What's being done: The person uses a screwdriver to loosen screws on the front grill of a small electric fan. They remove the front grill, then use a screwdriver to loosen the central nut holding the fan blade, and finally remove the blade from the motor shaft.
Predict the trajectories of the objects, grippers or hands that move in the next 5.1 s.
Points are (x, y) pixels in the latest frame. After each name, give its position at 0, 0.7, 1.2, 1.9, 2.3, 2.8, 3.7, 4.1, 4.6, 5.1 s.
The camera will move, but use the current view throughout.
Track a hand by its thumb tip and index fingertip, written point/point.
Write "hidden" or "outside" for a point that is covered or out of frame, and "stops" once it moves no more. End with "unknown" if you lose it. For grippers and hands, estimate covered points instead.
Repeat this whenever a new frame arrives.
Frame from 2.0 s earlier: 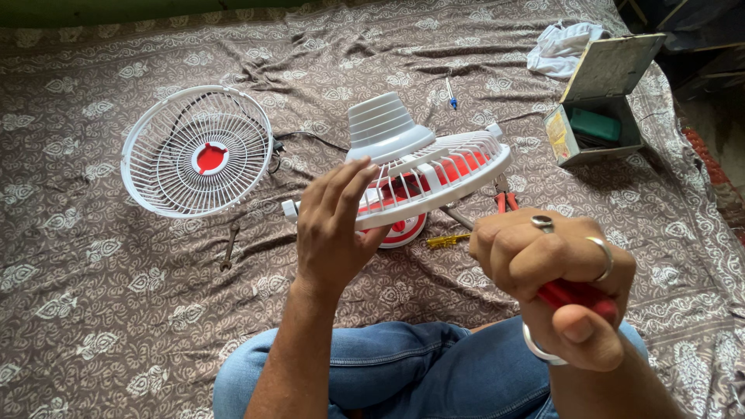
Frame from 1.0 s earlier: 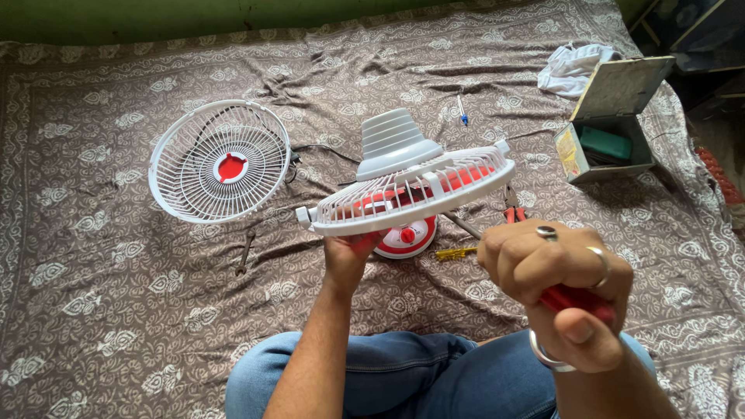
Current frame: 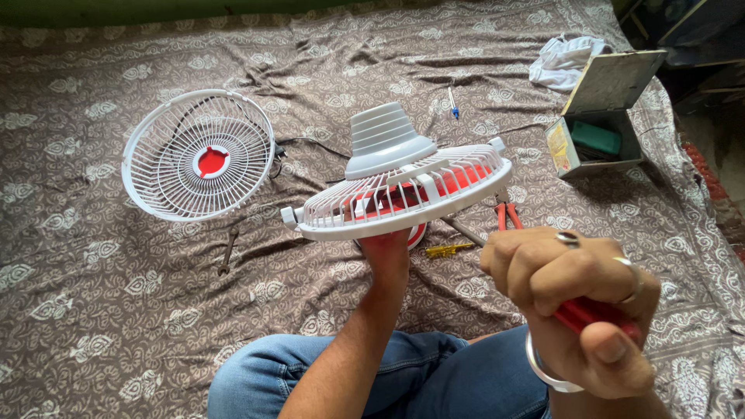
long red-handled screwdriver: (533, 283) (533, 267) (534, 271) (533, 270) (543, 268) (526, 277) (543, 274) (543, 264) (555, 253) (538, 266)
left hand: (410, 212)/(360, 192) (392, 213)/(370, 192) (395, 209)/(375, 191) (397, 214)/(381, 197) (395, 211)/(369, 206) (399, 202)/(396, 191) (400, 215)/(389, 204) stops
right hand: (601, 335)/(536, 314) (620, 302)/(555, 296) (607, 316)/(554, 306) (625, 338)/(561, 310) (648, 319)/(581, 300) (612, 342)/(551, 319) (651, 324)/(580, 306) (668, 310)/(580, 296) (696, 291)/(595, 283) (634, 321)/(560, 301)

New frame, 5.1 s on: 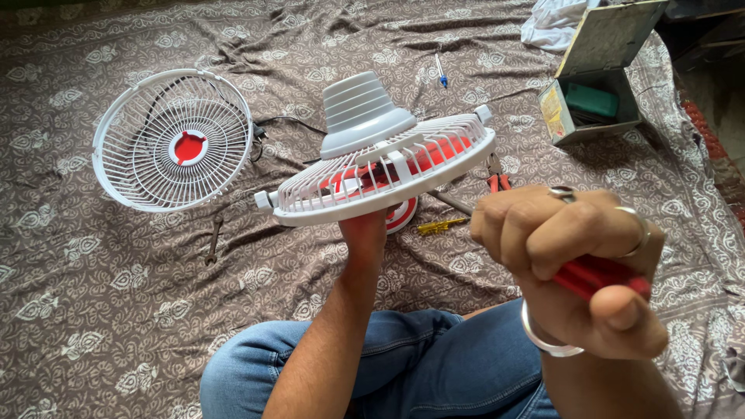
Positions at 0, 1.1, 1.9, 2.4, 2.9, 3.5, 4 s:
long red-handled screwdriver: (523, 244) (528, 246) (555, 248) (570, 241) (543, 234) (529, 239) (525, 238)
left hand: (388, 190)/(380, 185) (386, 180)/(373, 166) (393, 195)/(381, 185) stops
right hand: (621, 300)/(546, 279) (679, 328)/(570, 269) (696, 307)/(609, 296) outside/(631, 262) (680, 315)/(614, 262) (622, 314)/(585, 266) (623, 326)/(578, 268)

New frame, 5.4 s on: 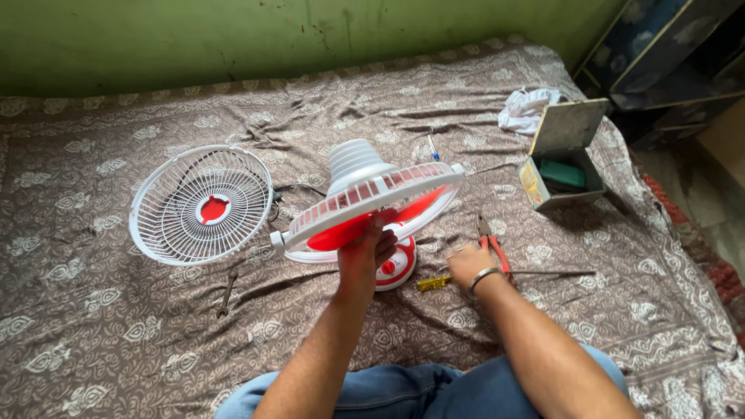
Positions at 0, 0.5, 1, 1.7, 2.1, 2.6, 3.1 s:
white and red table fan: (370, 209) (381, 205) (390, 203) stops
small yellow screwdriver: (436, 282) (407, 290) (420, 225) (424, 222) hidden hidden hidden
left hand: (378, 222)/(378, 220) (391, 220)/(393, 219) (398, 223)/(399, 211) stops
right hand: (457, 270)/(456, 264) (409, 296)/(405, 292) (427, 230)/(444, 223) (425, 225)/(441, 224) (425, 226)/(428, 212) (426, 228)/(425, 210) (426, 227)/(432, 211)

